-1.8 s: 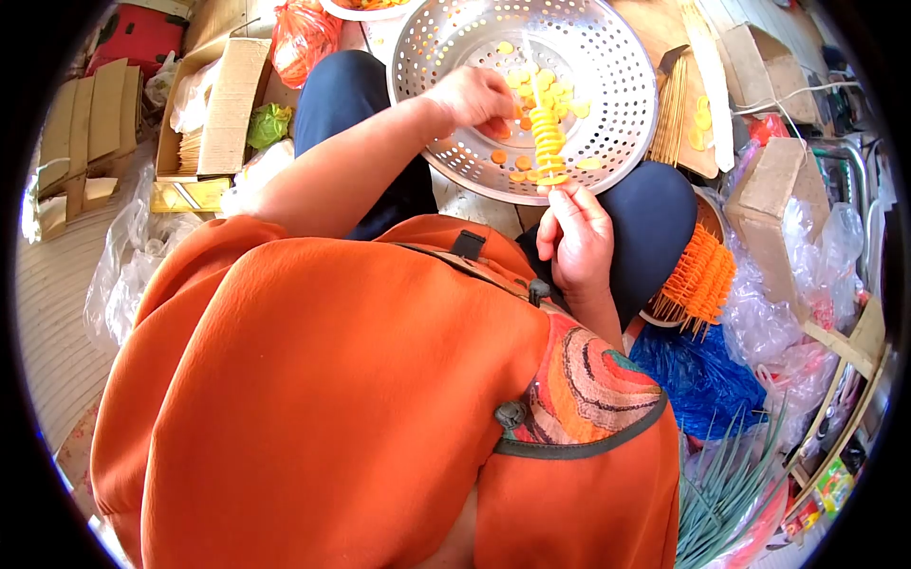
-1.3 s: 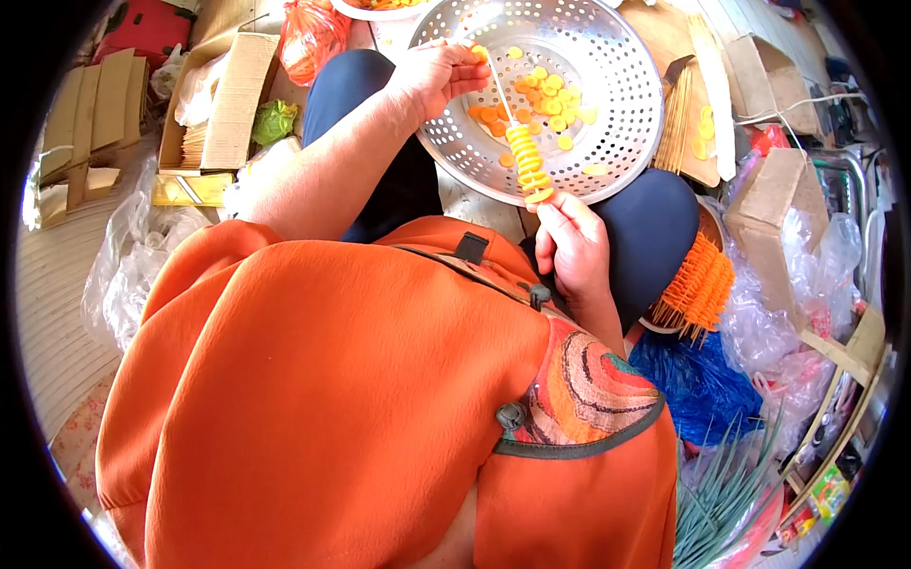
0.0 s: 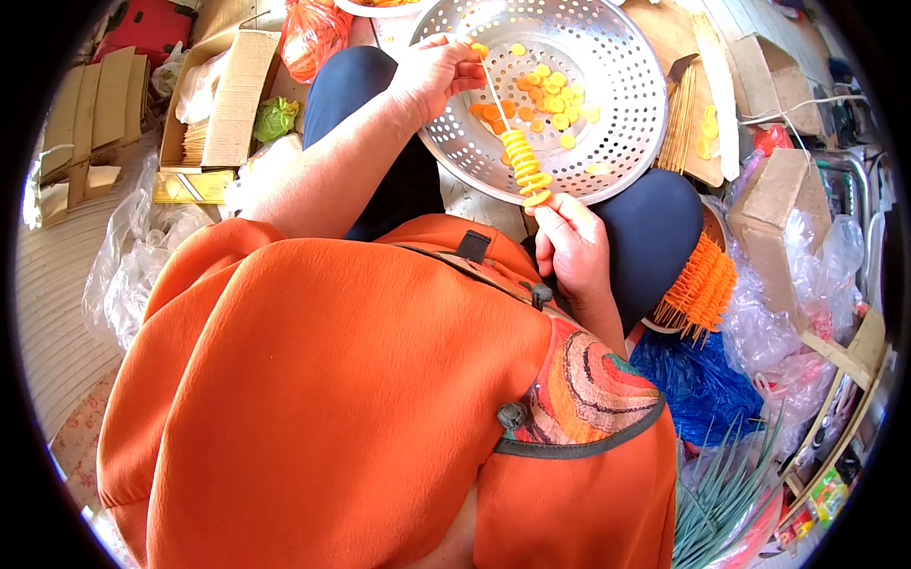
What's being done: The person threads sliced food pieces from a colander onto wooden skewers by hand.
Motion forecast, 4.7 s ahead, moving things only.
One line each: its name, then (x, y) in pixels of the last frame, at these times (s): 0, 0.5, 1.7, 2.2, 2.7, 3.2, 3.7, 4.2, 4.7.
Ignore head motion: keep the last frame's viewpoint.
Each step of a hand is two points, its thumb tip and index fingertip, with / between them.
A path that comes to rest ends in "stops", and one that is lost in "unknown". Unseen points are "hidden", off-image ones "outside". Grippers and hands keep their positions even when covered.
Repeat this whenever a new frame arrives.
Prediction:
wooden skewer with carrot slices: hidden (520, 156) (537, 147) (539, 148) (537, 149) (533, 149) (535, 147) (568, 142) (539, 149)
left hand: (476, 50)/(477, 47) (482, 62)/(483, 61) (510, 100)/(507, 100) (516, 157)/(506, 142) (508, 158)/(509, 149) (514, 163)/(501, 156) (511, 167)/(506, 161) (511, 168)/(512, 159) (518, 95)/(515, 94)

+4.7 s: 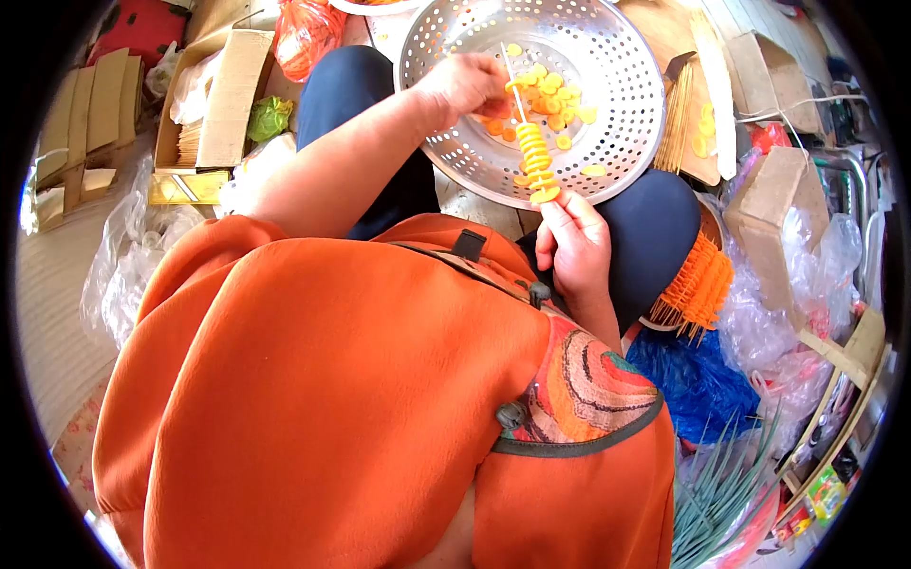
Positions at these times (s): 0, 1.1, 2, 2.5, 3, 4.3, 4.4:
wooden skewer with carrot slices: (534, 149) (526, 156) (530, 159) (532, 155) (556, 146) stops
round carrot slice: (511, 87) (501, 78) (524, 125) (525, 123) hidden hidden hidden
left hand: (512, 95)/(510, 93) (498, 72)/(498, 74) (522, 122)/(521, 123) (522, 119)/(523, 118) (511, 95)/(515, 94) (531, 180)/(530, 173) (536, 170)/(535, 163)

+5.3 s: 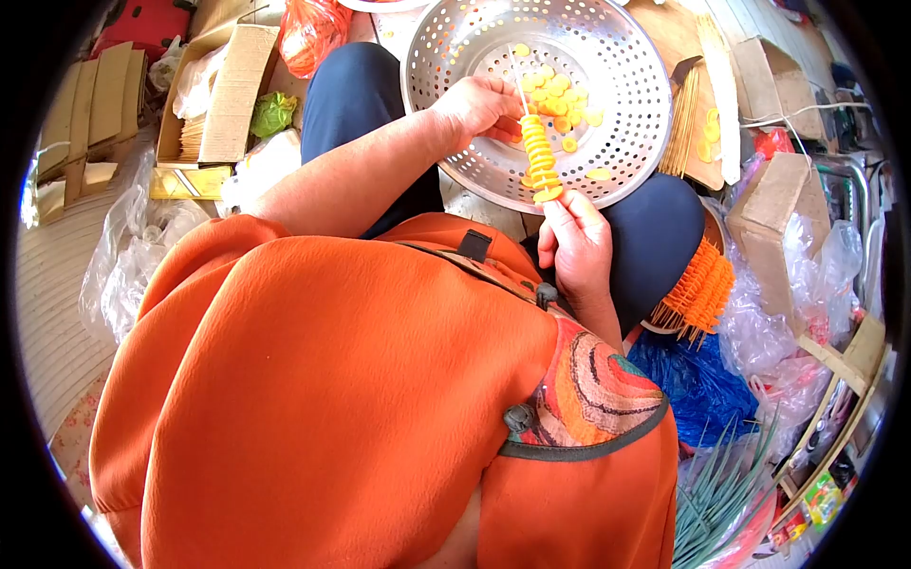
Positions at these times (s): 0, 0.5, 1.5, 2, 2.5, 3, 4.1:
wooden skewer with carrot slices: (538, 149) (542, 148) (550, 146) (548, 147) (540, 147) (533, 146) (572, 137)
left hand: (523, 109)/(526, 108) (529, 158)/(522, 148) (531, 158)/(533, 155) (532, 163)/(533, 159) (529, 162)/(530, 165) (531, 165)/(527, 168) (525, 119)/(525, 105)
right hand: (548, 201)/(540, 206) (550, 201)/(541, 202) (556, 198)/(547, 201) (552, 198)/(545, 202) (546, 199)/(538, 202) (540, 196)/(533, 199) (573, 188)/(559, 188)

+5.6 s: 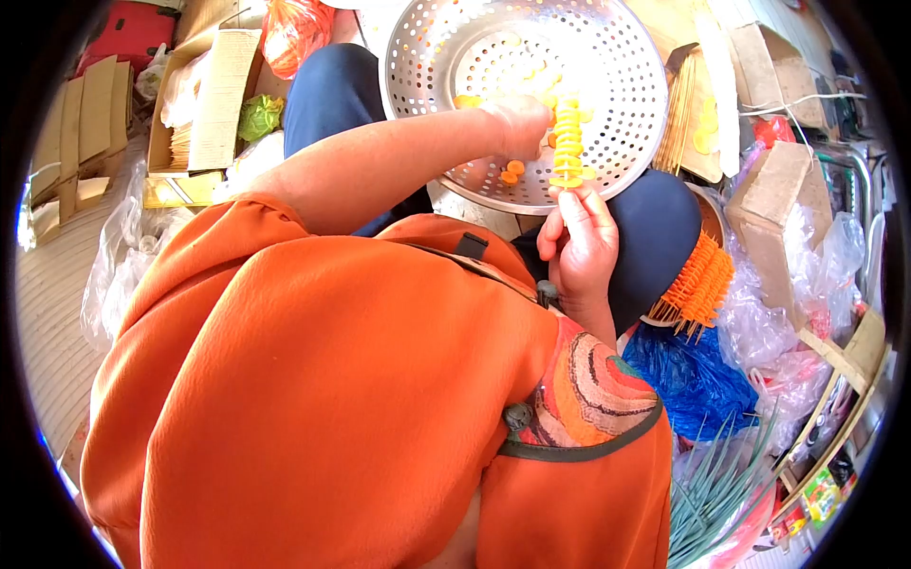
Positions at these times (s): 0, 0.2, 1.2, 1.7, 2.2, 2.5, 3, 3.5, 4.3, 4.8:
wooden skewer with carrot slices: hidden (568, 135) (512, 168) (513, 173) (524, 166) (532, 162) (545, 154) (548, 153) (540, 151) (526, 157)
round carrot slice: hidden hidden (474, 41) (483, 52) (516, 120) (517, 120) hidden hidden hidden hidden
left hand: (525, 150)/(537, 138) (529, 157)/(537, 144) (470, 40)/(475, 40) (477, 54)/(482, 50) (513, 116)/(518, 115) (516, 117)/(519, 117) (500, 106)/(508, 94) (489, 122)/(488, 114) (482, 123)/(483, 113) (506, 104)/(504, 98)

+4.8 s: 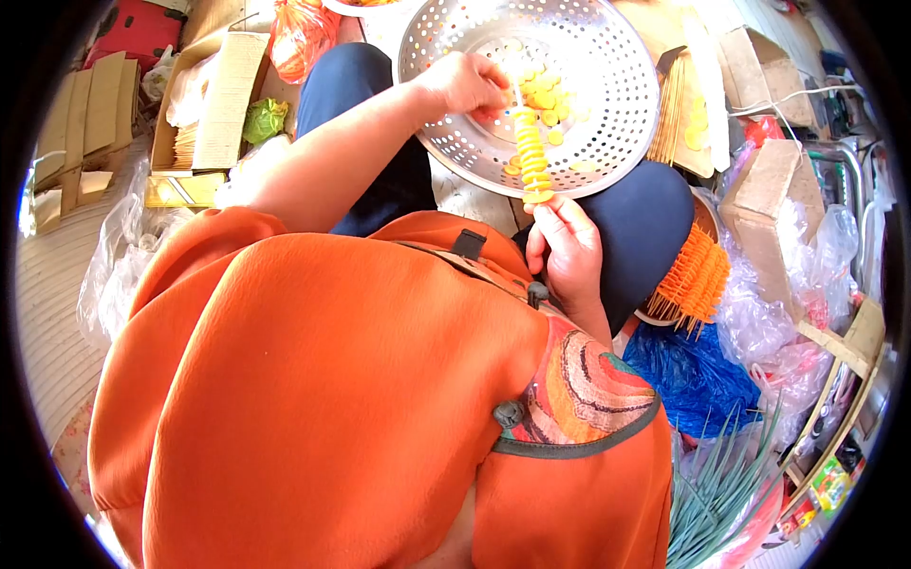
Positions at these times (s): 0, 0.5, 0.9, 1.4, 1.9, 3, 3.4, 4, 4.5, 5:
wooden skewer with carrot slices: (530, 145) (517, 153) (515, 154) (515, 158) (531, 151) (563, 141) (558, 141) (552, 140) (531, 141) (519, 147)
round carrot slice: (508, 88) (486, 43) (482, 41) (488, 52) (520, 102) hidden hidden hidden hidden hidden
round carrot slice: hidden hidden hidden hidden (511, 168) (511, 168) (510, 169) (507, 118) (504, 73) (483, 48)
left hand: (508, 101)/(506, 96) (477, 36)/(485, 40) (478, 38)/(481, 39) (487, 56)/(485, 49) (515, 95)/(518, 94) (512, 163)/(508, 157) (516, 156)/(516, 148) (513, 176)/(509, 167) (506, 80)/(506, 76) (480, 49)/(481, 46)
right hand: (541, 207)/(528, 210) (534, 216)/(521, 214) (536, 215)/(523, 217) (535, 217)/(523, 221) (544, 212)/(531, 211) (566, 203)/(549, 201) unknown

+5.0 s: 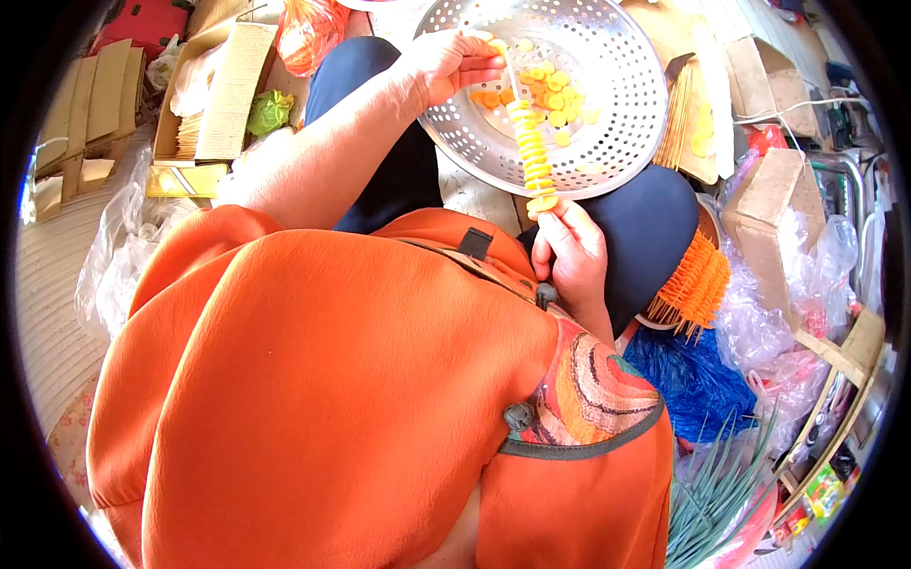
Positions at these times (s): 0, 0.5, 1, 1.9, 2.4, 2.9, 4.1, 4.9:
wooden skewer with carrot slices: (530, 147) (526, 150) (524, 156) (532, 146) (552, 139) (548, 139) (530, 146) (536, 141)
round carrot slice: (497, 47) (497, 48) (501, 64) (519, 98) hidden hidden hidden hidden
round carrot slice: hidden hidden hidden hidden (492, 101) hidden (513, 85) (512, 81)
left hand: (493, 48)/(494, 45) (493, 42)/(494, 42) (497, 62)/(498, 62) (521, 90)/(521, 92) (493, 94)/(491, 86) (486, 112)/(481, 101) (513, 81)/(515, 83) (511, 81)/(513, 86)

